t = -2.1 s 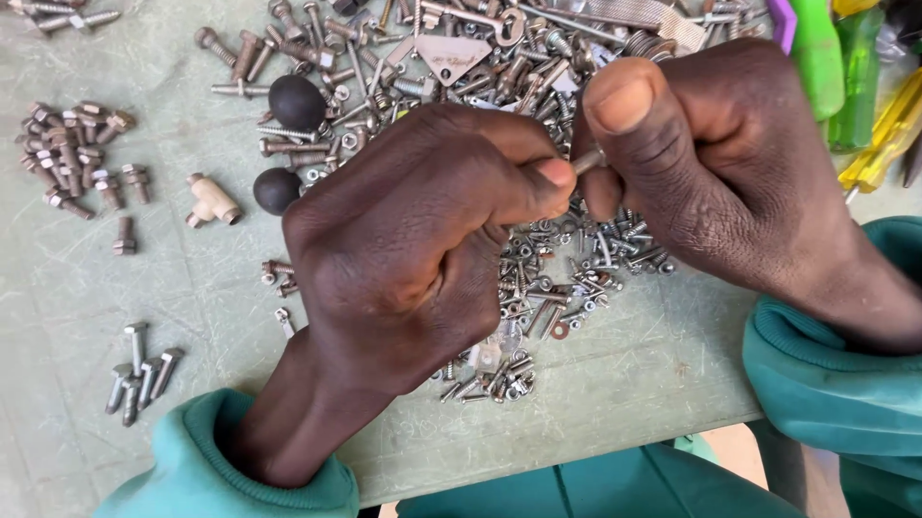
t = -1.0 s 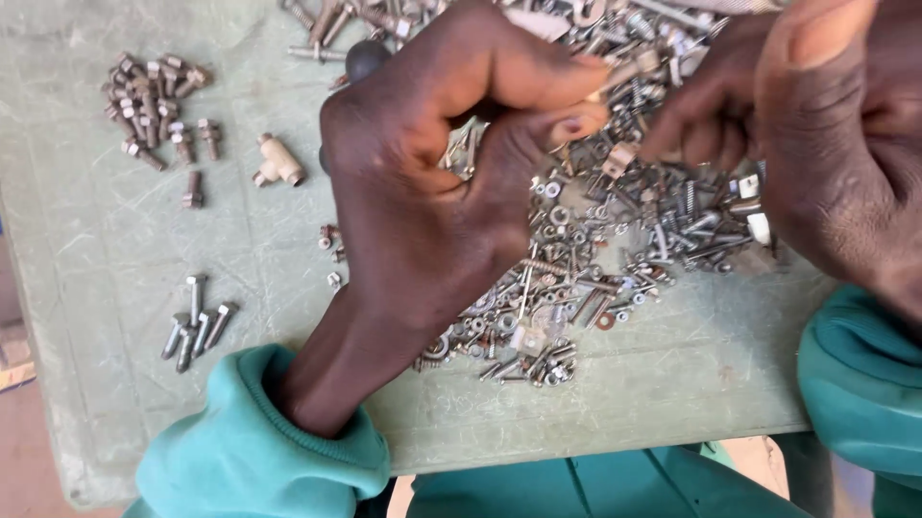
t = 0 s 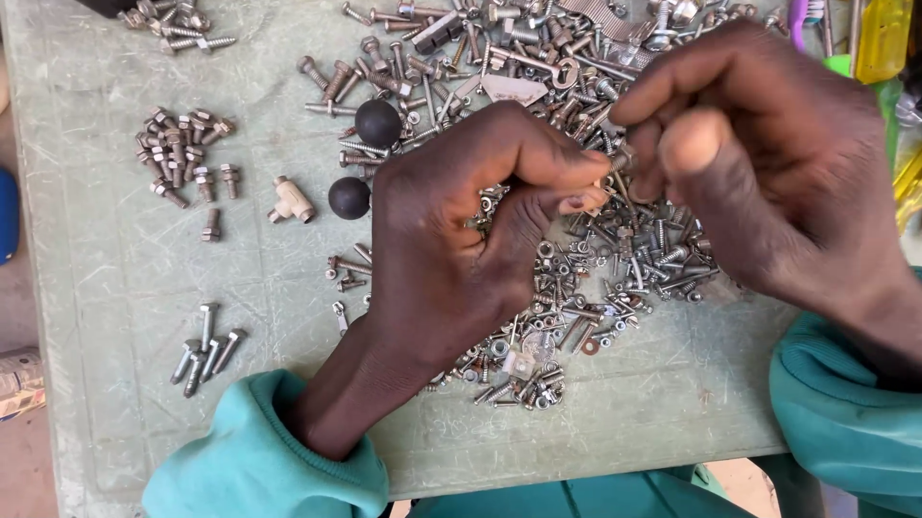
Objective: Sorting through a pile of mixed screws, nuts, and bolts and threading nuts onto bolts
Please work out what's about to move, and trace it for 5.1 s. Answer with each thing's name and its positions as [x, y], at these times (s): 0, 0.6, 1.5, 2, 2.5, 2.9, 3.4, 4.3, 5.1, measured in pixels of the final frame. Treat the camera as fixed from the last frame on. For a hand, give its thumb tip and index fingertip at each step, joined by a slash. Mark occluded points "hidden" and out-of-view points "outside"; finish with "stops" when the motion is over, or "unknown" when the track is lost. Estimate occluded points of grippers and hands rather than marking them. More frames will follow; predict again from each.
short hex bolt with nut: [611, 163] [603, 158] [614, 163] [619, 164] [628, 190] [624, 164] [628, 190] [667, 168] [621, 197]
left hand: [571, 166]/[593, 176] [561, 161]/[577, 161] [582, 162]/[585, 164] [589, 165]/[584, 165] [601, 169]/[627, 180] [602, 165]/[604, 149] [591, 197]/[606, 177] [607, 199]/[614, 187] [588, 181]/[617, 170]
right hand: [680, 132]/[633, 102] [653, 195]/[641, 258] [764, 128]/[617, 229] [653, 196]/[619, 126] [633, 179]/[641, 192] [639, 199]/[612, 146] [653, 154]/[614, 193] [683, 147]/[679, 168] [644, 183]/[631, 212]

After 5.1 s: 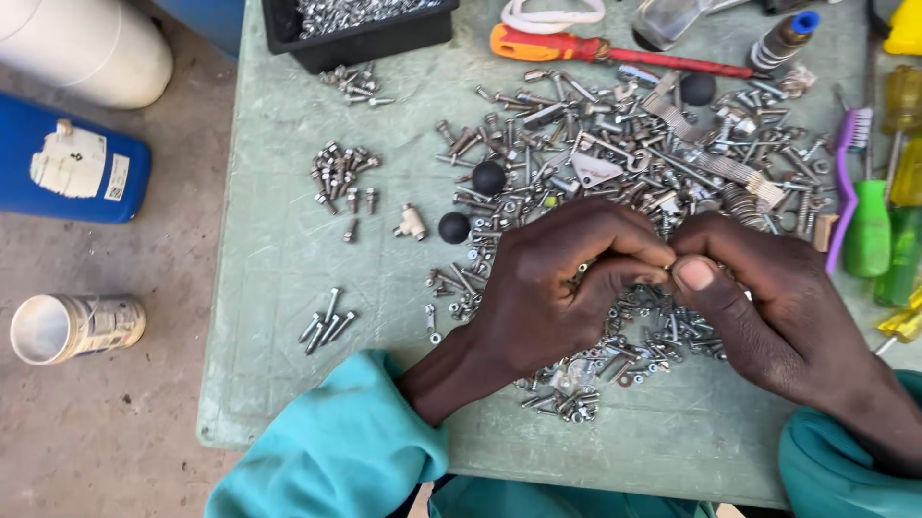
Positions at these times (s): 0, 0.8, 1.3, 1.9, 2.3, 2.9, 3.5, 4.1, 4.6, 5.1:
short hex bolt with nut: [668, 270] [397, 245] [343, 229] hidden hidden hidden hidden hidden hidden hidden
cream plastic T-fitting: [411, 223] [411, 223] [411, 223] [411, 223] [411, 223] [411, 223] [519, 155] [562, 162] stops
metal lever with round end: hidden [591, 240] [591, 240] [591, 240] [591, 240] [591, 240] [591, 240] [591, 240] [606, 263] [619, 246]
left hand: [646, 256]/[668, 254] [394, 262]/[381, 250] [340, 232]/[341, 212] [382, 269]/[364, 205] [370, 244]/[337, 172] [355, 216]/[326, 156] [504, 168]/[511, 122] [524, 345]/[527, 314] [521, 301]/[566, 247] [551, 289]/[540, 264]
right hand: [687, 263]/[674, 282] [733, 229]/[695, 261] [693, 228]/[705, 248] [634, 270]/[611, 240] [629, 265]/[610, 231] [629, 268]/[609, 233] [635, 271]/[609, 232] [704, 212]/[660, 196] [633, 296]/[620, 295] [657, 233]/[617, 191]

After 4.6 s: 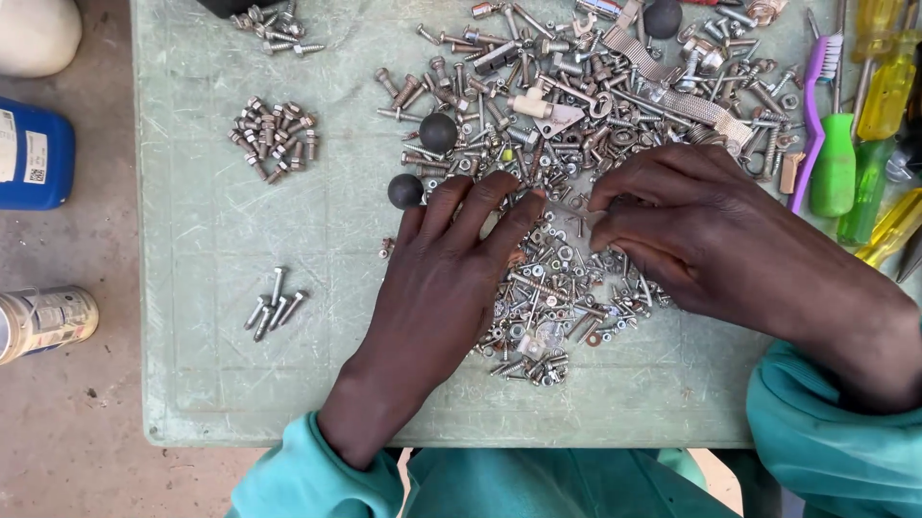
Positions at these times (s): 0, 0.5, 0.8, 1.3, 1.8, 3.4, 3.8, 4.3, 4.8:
long silver hex bolt: [292, 307] [292, 307] [292, 307] [292, 307] [292, 307] [292, 307] [313, 308] [698, 127] [671, 158]
metal lever with round end: [579, 216] [593, 196] [600, 184] hidden hidden hidden hidden hidden hidden
left hand: [490, 262]/[535, 200] [521, 248]/[508, 220] [555, 256]/[538, 187] [534, 227]/[511, 177] [501, 208]/[488, 167] [235, 358]/[252, 348] [295, 317]/[309, 305] [669, 141]/[681, 97] [658, 179]/[634, 161]
right hand: [609, 249]/[595, 249] [632, 179]/[589, 133] [647, 220]/[594, 221] [594, 244]/[552, 213] [609, 157]/[558, 140] [652, 170]/[672, 186] [646, 174]/[651, 152] [698, 125]/[692, 98] [703, 169]/[716, 144]

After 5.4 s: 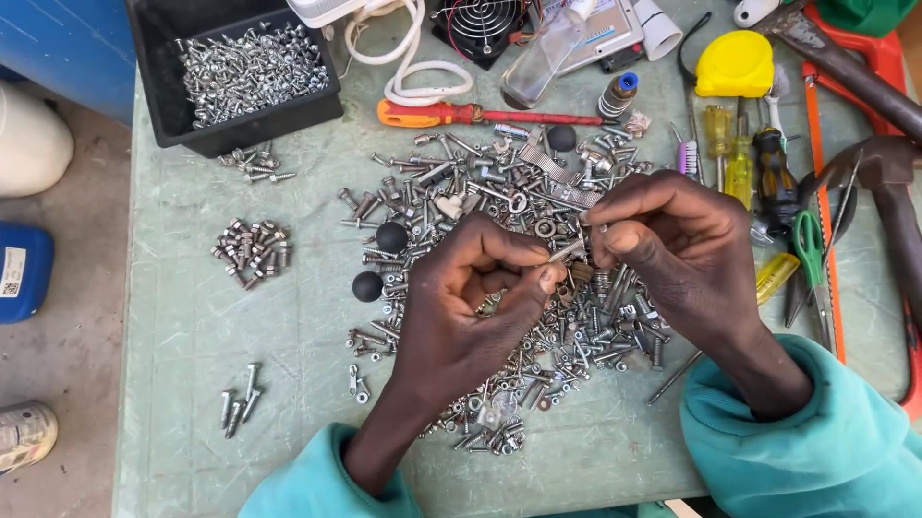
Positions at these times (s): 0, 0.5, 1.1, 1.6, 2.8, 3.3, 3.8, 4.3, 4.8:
small steel hex nut: [588, 242] [582, 246] [586, 252] [571, 246] [564, 250] [562, 250] [556, 254] [556, 251] [566, 264]
right hand: [611, 235]/[596, 219] [587, 257]/[576, 238] [630, 218]/[601, 265] [651, 221]/[582, 286] [665, 230]/[582, 232] [644, 236]/[569, 250] [631, 237]/[559, 251] [641, 240]/[563, 244] [566, 270]/[568, 261]

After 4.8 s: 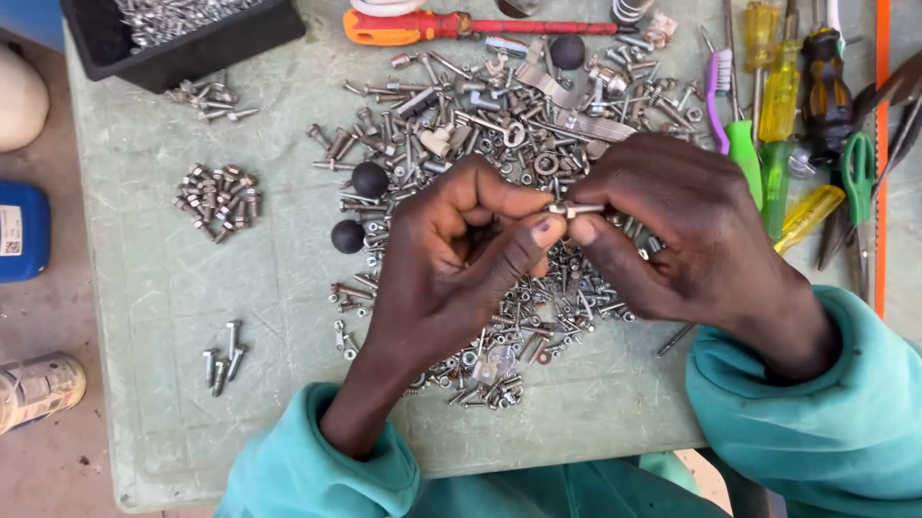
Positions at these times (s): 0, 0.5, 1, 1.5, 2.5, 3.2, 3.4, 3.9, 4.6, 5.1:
long silver hex bolt: [575, 210] [595, 208] [541, 243] [486, 278] [524, 266] [536, 276] [402, 261] [231, 262] [213, 243] [213, 243]
long silver hex bolt: [233, 338] [233, 338] [233, 338] [233, 338] [233, 338] [233, 338] [233, 338] hidden hidden [391, 295]
small steel hex nut: [571, 210] [587, 203] [526, 238] [476, 266] hidden hidden hidden hidden [201, 241] [201, 241]
left hand: [552, 226]/[539, 216] [546, 235]/[549, 208] [300, 285]/[292, 277] [499, 329]/[460, 257] [516, 278]/[518, 288] [520, 279]/[511, 374] [399, 287]/[408, 286] [206, 311]/[207, 261] [231, 334]/[216, 342] [375, 306]/[376, 283]
right hand: [571, 217]/[573, 206] [593, 233]/[566, 217] [590, 202]/[568, 186] [517, 295]/[518, 275] [537, 286]/[553, 259] [549, 296]/[547, 262] [570, 235]/[581, 191] [646, 318]/[634, 298] [623, 307]/[622, 300] [630, 335]/[643, 314]

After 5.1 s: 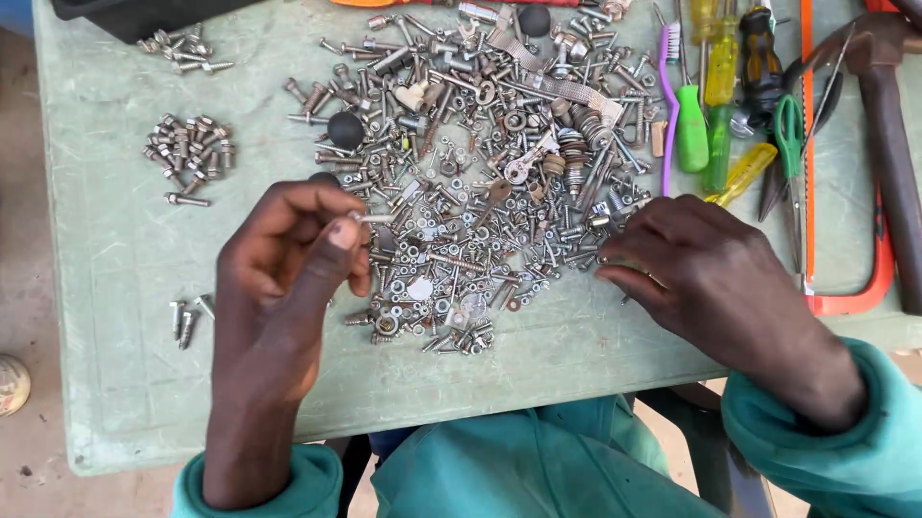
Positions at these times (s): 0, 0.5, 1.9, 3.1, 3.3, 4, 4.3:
long silver hex bolt: [370, 219] [466, 193] [514, 117] [499, 106] [513, 129] [528, 126] [533, 131]
small steel hex nut: hidden [641, 198] [539, 122] [524, 109] [535, 132] [552, 126] [556, 131]
left hand: [354, 226]/[355, 210] [447, 197]/[460, 178] [509, 144]/[494, 148] [498, 133]/[487, 122] [509, 153]/[505, 144] [507, 136]/[507, 124] [506, 139]/[508, 132]
right hand: [598, 277]/[609, 259] [644, 193]/[654, 183] [534, 103]/[541, 124] [627, 37]/[545, 71] [585, 106]/[540, 124] [545, 143]/[559, 109] [548, 141]/[553, 140]

